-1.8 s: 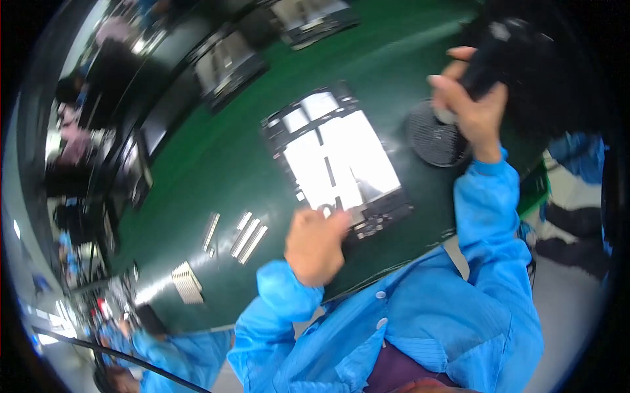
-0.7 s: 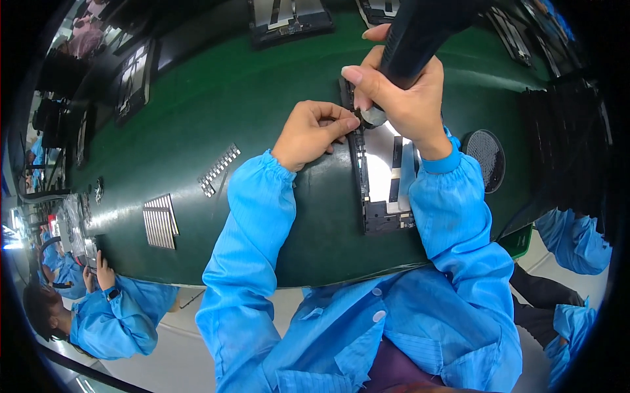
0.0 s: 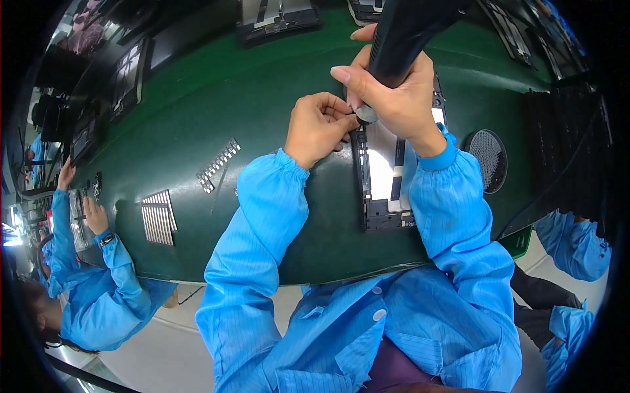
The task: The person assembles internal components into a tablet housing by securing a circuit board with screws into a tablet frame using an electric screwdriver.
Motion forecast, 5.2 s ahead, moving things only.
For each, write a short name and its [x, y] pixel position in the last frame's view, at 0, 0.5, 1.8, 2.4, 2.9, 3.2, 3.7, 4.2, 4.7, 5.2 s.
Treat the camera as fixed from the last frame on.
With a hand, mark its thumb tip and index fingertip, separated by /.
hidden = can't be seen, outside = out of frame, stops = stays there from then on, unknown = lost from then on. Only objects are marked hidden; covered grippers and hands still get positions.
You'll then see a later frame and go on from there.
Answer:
black electric screwdriver: [406, 37] [454, 41] [405, 41] [449, 35] [412, 35] [393, 37] [404, 41] [537, 116] [496, 92] [411, 46]
open tablet housing: [392, 157] [392, 157] [392, 157] [392, 157] [392, 157] [392, 157] [389, 152] [333, 77] [287, 45] [287, 45]
open tablet housing: [366, 10] [366, 10] [366, 10] [366, 10] [366, 10] [366, 10] [366, 10] [366, 10] [207, 110] [125, 178]
left hand: [355, 119]/[349, 116] [324, 91]/[322, 86] [261, 241]/[255, 242] [348, 195]/[350, 188] [338, 176]/[345, 167] [335, 177]/[347, 169] [396, 231]/[401, 209] [324, 128]/[322, 98] [203, 160]/[201, 133] [114, 236]/[101, 222]
right hand: [341, 74]/[353, 37] [380, 77]/[395, 43] [354, 71]/[364, 40] [381, 53]/[395, 11] unknown

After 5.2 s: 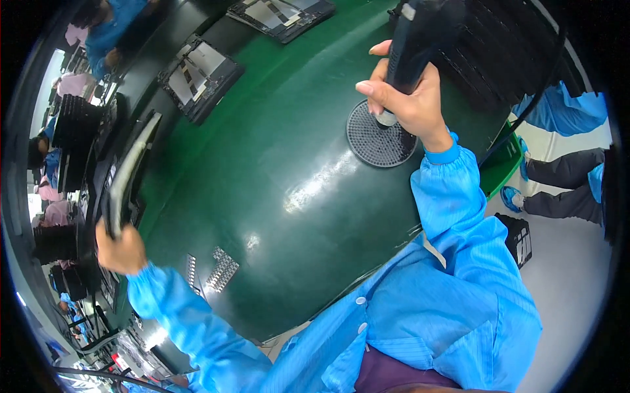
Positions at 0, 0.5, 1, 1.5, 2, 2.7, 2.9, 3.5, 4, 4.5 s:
black electric screwdriver: [413, 47] [390, 44] [545, 97] [437, 40] [391, 49] [385, 51] [382, 50] [440, 53] [551, 125] [543, 124]
open tablet housing: [131, 172] [278, 189] [392, 155] stops
left hand: [118, 229]/[105, 216] [317, 256]/[305, 234] [315, 178]/[308, 161] [355, 140]/[351, 135] [356, 137]/[349, 135] [355, 133]/[348, 141] [353, 133]/[347, 140] [283, 171]/[272, 158] [281, 158]/[272, 157] [322, 139]/[318, 131]
right hand: [364, 85]/[370, 51] [345, 87]/[353, 57] [486, 95]/[501, 65] [361, 85]/[371, 39] [328, 98]/[335, 58] [325, 96]/[333, 59] [323, 99]/[332, 64] [354, 92]/[369, 50] [510, 117]/[522, 103] [504, 116]/[518, 103]

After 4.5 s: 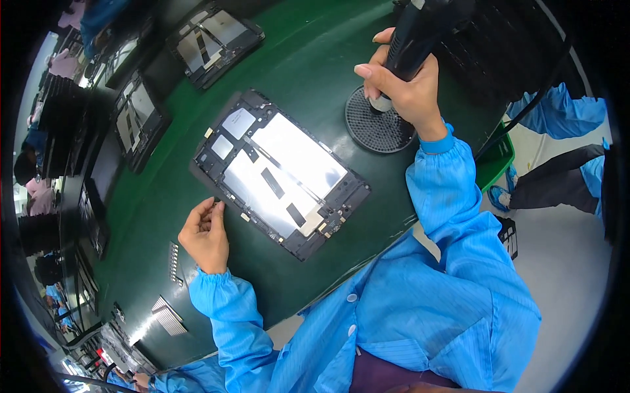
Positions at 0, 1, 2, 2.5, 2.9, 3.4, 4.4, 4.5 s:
black electric screwdriver: [415, 41] [406, 43] [191, 112] [200, 106] [311, 43] [405, 82] [436, 69] [433, 64]
open tablet housing: [281, 175] [281, 175] [281, 175] [281, 175] [296, 150] [275, 68] [228, 31] [228, 31]
open tablet housing: [215, 44] [215, 44] [215, 44] [215, 44] [215, 44] [215, 44] [215, 44] [166, 56]
left hand: [219, 204]/[212, 198] [220, 203]/[215, 197] [206, 212]/[206, 205] [267, 235]/[264, 223] [287, 232]/[290, 205] [264, 141]/[260, 111] [223, 81]/[206, 73] [220, 89]/[204, 76]
right hand: [361, 69]/[371, 41] [357, 76]/[367, 45] [182, 175]/[171, 139] [192, 178]/[181, 148] [250, 110]/[249, 59] [317, 125]/[332, 78] [367, 102]/[377, 54] [370, 99]/[380, 49]

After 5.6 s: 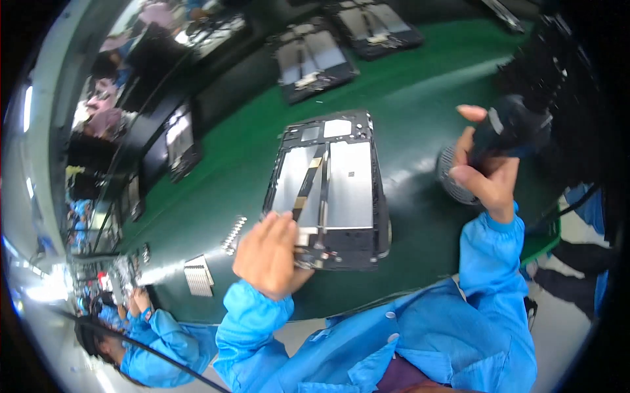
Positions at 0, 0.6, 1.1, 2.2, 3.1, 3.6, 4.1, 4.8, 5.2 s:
black electric screwdriver: [507, 130] [521, 103] [519, 93] [456, 74] [395, 81] [395, 97] [532, 90] [517, 90] [517, 90]
open tablet housing: [325, 189] [387, 175] [398, 163] [407, 168] stops
left hand: [297, 245]/[290, 225] [393, 256]/[398, 231] [415, 247]/[420, 225] [373, 160]/[369, 158] [371, 158]/[367, 160] [303, 207]/[286, 197] [311, 203]/[304, 198] [341, 190]/[342, 180] [346, 191]/[347, 183]
right hand: [451, 168]/[464, 102] [481, 109]/[488, 95] [480, 101]/[488, 86] [393, 119]/[396, 84] [344, 135]/[348, 109] [346, 143]/[345, 115] [497, 93]/[500, 79] [484, 97]/[492, 86] [483, 96]/[492, 85]

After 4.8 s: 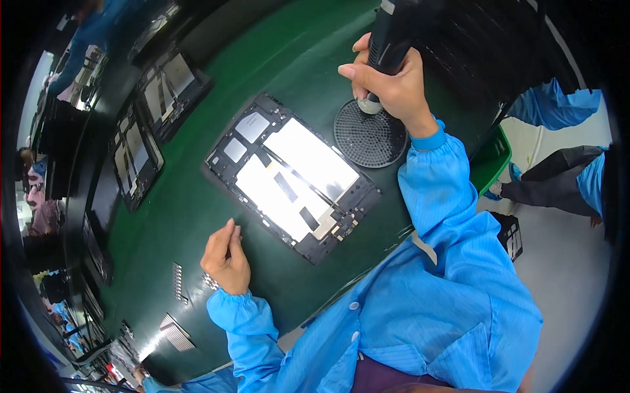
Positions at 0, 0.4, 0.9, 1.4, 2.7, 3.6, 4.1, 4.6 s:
black electric screwdriver: [392, 41] [392, 40] [392, 38] [223, 115] [193, 112] [312, 108] [304, 101] [447, 34]
open tablet housing: [291, 179] [291, 179] [291, 179] [291, 179] [280, 192] [178, 85] stops
open tablet housing: [172, 90] [172, 90] [172, 90] [172, 90] [172, 90] [133, 132] [110, 158] [191, 176]
left hand: [235, 230]/[231, 221] [240, 228]/[237, 221] [246, 223]/[243, 215] [250, 222]/[245, 213] [340, 255]/[331, 239] [158, 166]/[151, 152] [101, 200]/[91, 187] [169, 232]/[153, 220]
right hand: [346, 70]/[355, 51] [344, 69]/[355, 50] [344, 74]/[354, 54] [199, 180]/[186, 143] [189, 184]/[182, 156] [270, 173]/[260, 113] [284, 171]/[281, 123] [392, 49]/[401, 29]

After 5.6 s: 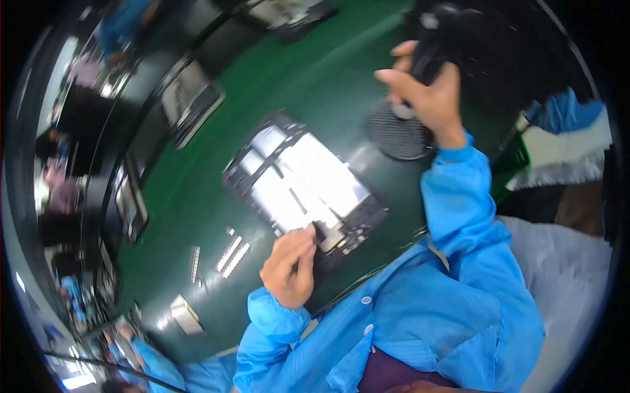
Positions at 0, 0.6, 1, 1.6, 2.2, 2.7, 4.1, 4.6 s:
black electric screwdriver: [433, 51] [219, 119] [203, 139] [199, 144] [270, 79] [451, 56] [216, 110] [214, 107]
left hand: [309, 244]/[308, 238] [265, 199]/[263, 197] [263, 194]/[262, 194] [259, 195]/[260, 198] [232, 264]/[217, 259] [227, 260]/[220, 260] [232, 213]/[226, 206] [231, 215]/[227, 208]
right hand: [385, 74]/[397, 54] [208, 194]/[197, 156] [198, 207]/[194, 176] [201, 208]/[193, 181] [237, 156]/[224, 107] [395, 81]/[404, 61] [208, 175]/[201, 144] [210, 176]/[202, 146]

